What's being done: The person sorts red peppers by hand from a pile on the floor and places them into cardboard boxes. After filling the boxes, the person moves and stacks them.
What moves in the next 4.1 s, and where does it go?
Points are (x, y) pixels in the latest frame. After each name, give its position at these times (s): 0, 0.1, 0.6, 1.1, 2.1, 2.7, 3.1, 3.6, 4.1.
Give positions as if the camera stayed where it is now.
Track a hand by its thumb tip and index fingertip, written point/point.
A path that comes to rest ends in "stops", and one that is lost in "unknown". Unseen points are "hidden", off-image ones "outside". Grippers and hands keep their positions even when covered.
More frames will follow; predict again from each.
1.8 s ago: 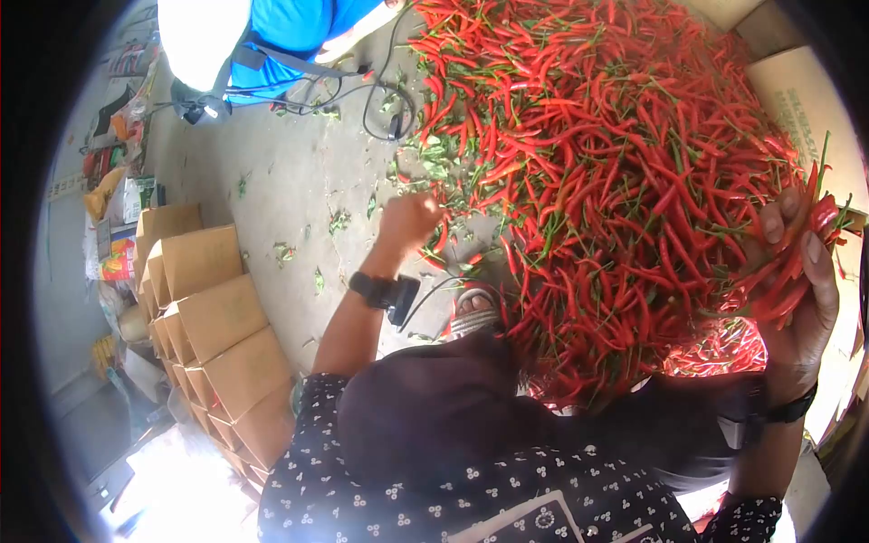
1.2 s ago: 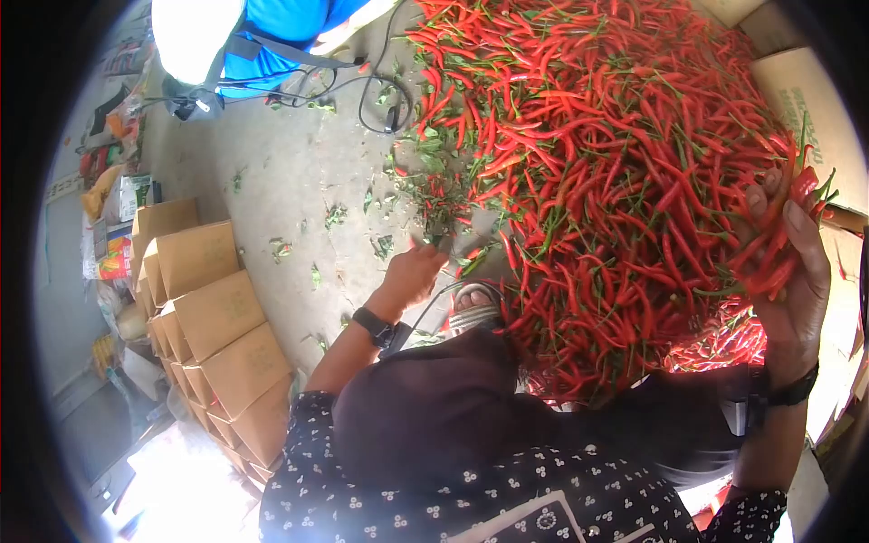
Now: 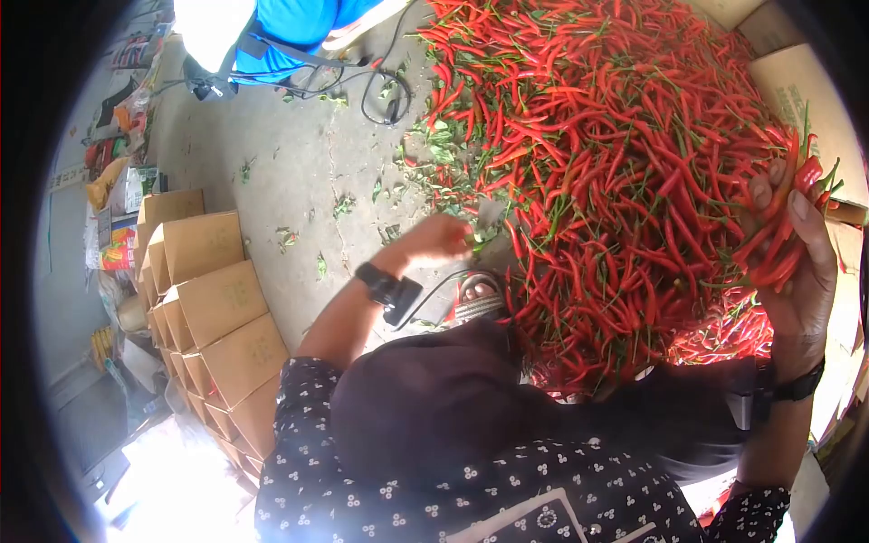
bunch of red chili peppers: (779, 227) (778, 226) (773, 223) (774, 229) (785, 236) (777, 232) (785, 227) (795, 229) (787, 206)
few red chili peppers: (464, 240) (479, 253) (460, 274) (443, 294) (444, 243) (481, 244) (505, 246) (499, 226) (512, 112)
left hand: (470, 246)/(468, 244) (478, 261)/(481, 255) (497, 280)/(503, 271) (451, 304)/(442, 300) (455, 247)/(445, 242) (476, 248)/(480, 235) (507, 278)/(503, 273) (494, 240)/(497, 235) (521, 116)/(504, 91)
right hand: (799, 190)/(770, 166) (795, 191)/(762, 163) (786, 189)/(755, 166) (790, 191)/(759, 168) (799, 202)/(770, 175) (792, 201)/(762, 173) (797, 205)/(767, 175) (801, 216)/(772, 184) (794, 191)/(770, 166)

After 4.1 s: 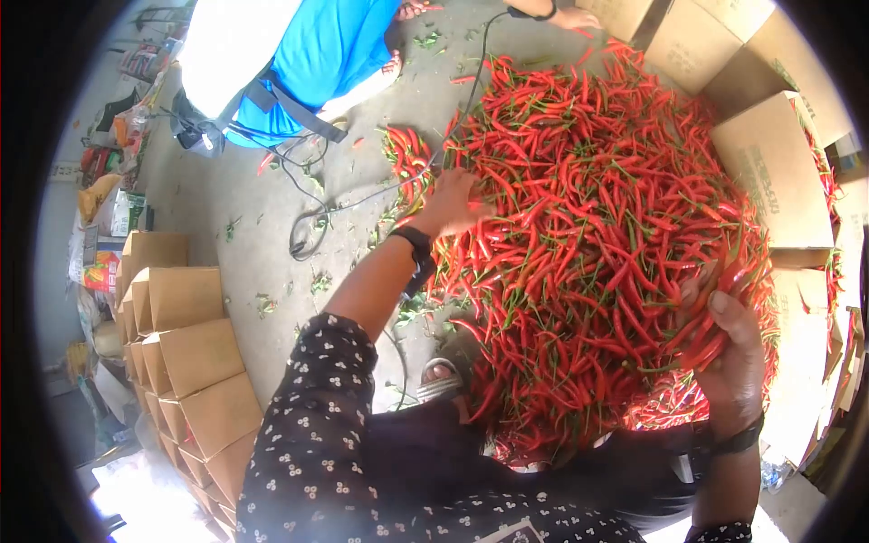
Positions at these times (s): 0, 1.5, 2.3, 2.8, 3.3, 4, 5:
bunch of red chili peppers: (714, 305) (770, 375) (728, 324) (730, 335) (737, 327) (732, 342) (719, 335)
small handful of red chili peppers: hidden hidden hidden hidden (447, 217) (437, 266) (411, 279)
left hand: (486, 210)/(472, 185) (701, 239)/(695, 205) (440, 279)/(433, 269) (480, 276)/(492, 245) (448, 238)/(453, 221) (446, 281)/(426, 269) (417, 281)/(410, 273)
right hand: (720, 295)/(702, 268) (791, 383)/(763, 326) (741, 311)/(720, 278) (743, 326)/(720, 287) (753, 319)/(725, 286) (746, 339)/(718, 295) (733, 322)/(707, 280)

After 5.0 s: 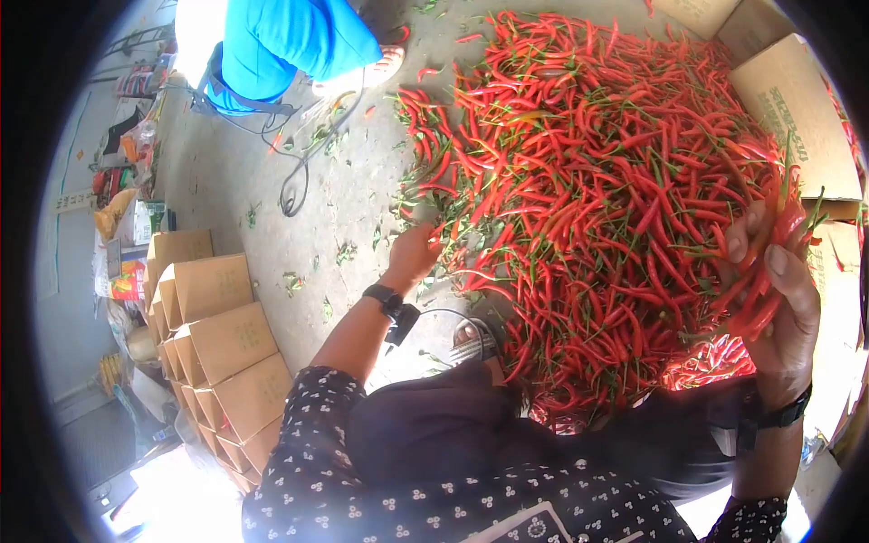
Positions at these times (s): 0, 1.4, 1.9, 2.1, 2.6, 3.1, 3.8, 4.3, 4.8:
bunch of red chili peppers: (764, 269) (757, 258) (761, 261) (769, 271) (768, 268) (762, 264) (788, 329) (791, 221) (761, 209)
small handful of red chili peppers: (436, 239) (483, 200) (484, 179) (459, 180) (475, 246) (503, 249) (729, 124) hidden hidden
left hand: (441, 241)/(434, 234) (493, 208)/(478, 197) (490, 199)/(480, 194) (465, 204)/(466, 200) (484, 264)/(473, 253) (499, 272)/(497, 252) (755, 154)/(740, 139) (459, 64)/(443, 34) (585, 71)/(577, 33)
right hand: (778, 251)/(744, 207) (768, 243)/(734, 206) (772, 249)/(739, 209) (785, 253)/(752, 211) (779, 251)/(746, 215) (776, 255)/(744, 212) (775, 367)/(741, 299) (789, 182)/(768, 183) (760, 208)/(746, 193)

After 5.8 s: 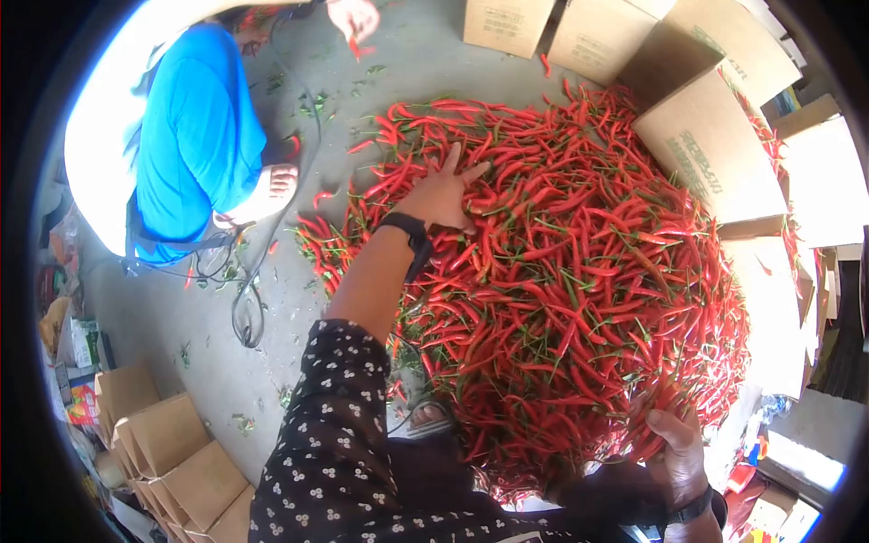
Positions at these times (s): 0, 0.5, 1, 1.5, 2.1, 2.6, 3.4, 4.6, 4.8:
bunch of red chili peppers: (654, 418) (655, 419) (650, 443) (645, 441) (626, 430) (632, 426) (635, 457) (613, 415) (621, 406)
handful of red chili peppers: (471, 197) (476, 210) (553, 196) hidden hidden hidden hidden hidden hidden
handful of red chili peppers: hidden hidden hidden hidden (446, 285) (445, 285) (521, 229) hidden hidden
left hand: (466, 232)/(485, 165) (465, 233)/(478, 190) (544, 254)/(542, 229) (471, 230)/(462, 206) (432, 322)/(463, 264) (430, 310)/(456, 272) (508, 277)/(505, 199) (435, 359)/(434, 292) (420, 349)/(424, 300)
right hand: (654, 415)/(649, 394) (654, 420)/(646, 399) (640, 452)/(640, 419) (634, 456)/(633, 416) (614, 436)/(611, 404) (617, 439)/(619, 408) (621, 471)/(620, 432) (599, 419)/(598, 390) (607, 420)/(601, 389)

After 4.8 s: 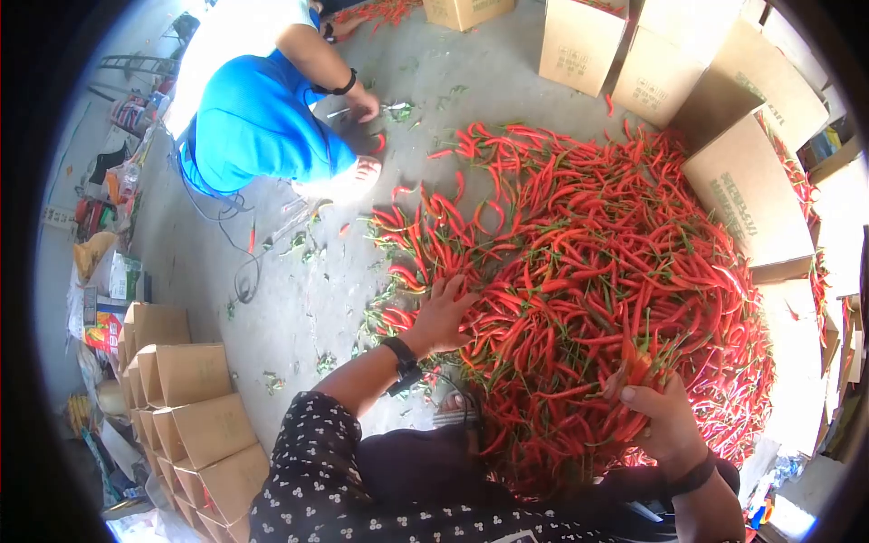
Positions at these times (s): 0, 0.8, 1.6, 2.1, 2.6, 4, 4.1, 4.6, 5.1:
bunch of red chili peppers: (638, 384) (635, 384) (639, 399) (642, 421) (636, 413) (627, 397) (626, 396) (624, 386) (638, 392)
handful of red chili peppers: hidden (452, 277) (456, 253) (524, 265) hidden hidden hidden hidden hidden
short red chili pepper: hidden hidden hidden hidden hidden (396, 271) (414, 269) (439, 288) (475, 275)
left hand: (465, 338)/(478, 294) (457, 302)/(474, 274) (454, 273)/(465, 249) (537, 289)/(545, 250) (438, 345)/(458, 329) (406, 283)/(407, 274) (420, 278)/(417, 268) (435, 299)/(433, 289) (475, 291)/(475, 276)
right hand: (625, 394)/(622, 368) (626, 389)/(625, 363) (629, 405)/(628, 379) (629, 438)/(627, 399) (628, 423)/(624, 389) (620, 407)/(618, 379) (615, 406)/(614, 378) (615, 395)/(610, 368) unknown

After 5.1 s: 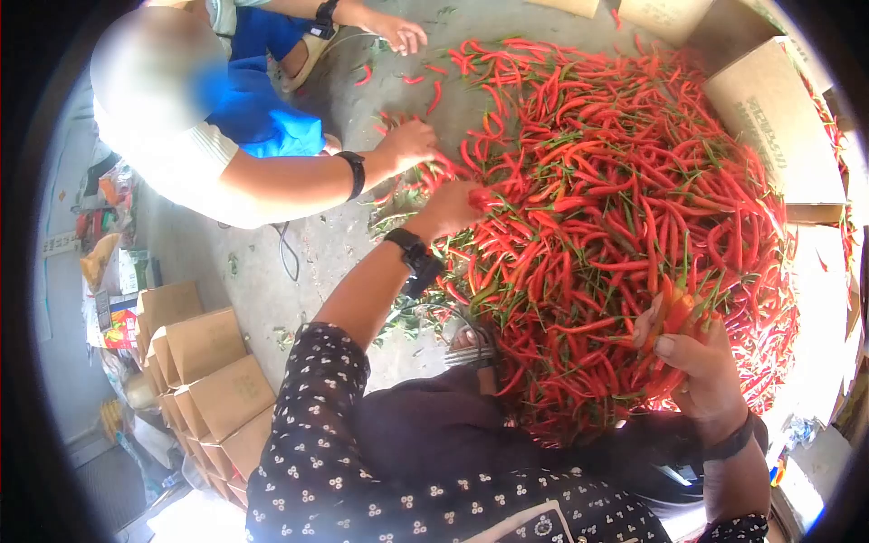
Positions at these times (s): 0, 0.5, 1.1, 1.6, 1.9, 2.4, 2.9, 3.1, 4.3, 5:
bunch of red chili peppers: (673, 337) (689, 345) (688, 343) (680, 341) (681, 350) (696, 406) (706, 437) (710, 410) (717, 427) (723, 410)
short red chili pepper: (479, 198) (476, 217) hidden hidden hidden hidden hidden hidden hidden hidden
handful of red chili peppers: hidden hidden hidden (532, 264) (539, 260) (584, 266) (695, 246) hidden hidden hidden
left hand: (481, 215)/(479, 199) (487, 239)/(489, 222) (509, 278)/(525, 233) (527, 290)/(539, 234) (551, 290)/(554, 238) (581, 298)/(588, 241) (667, 281)/(692, 269) (519, 172)/(528, 163) (507, 118)/(516, 92) (546, 146)/(579, 106)

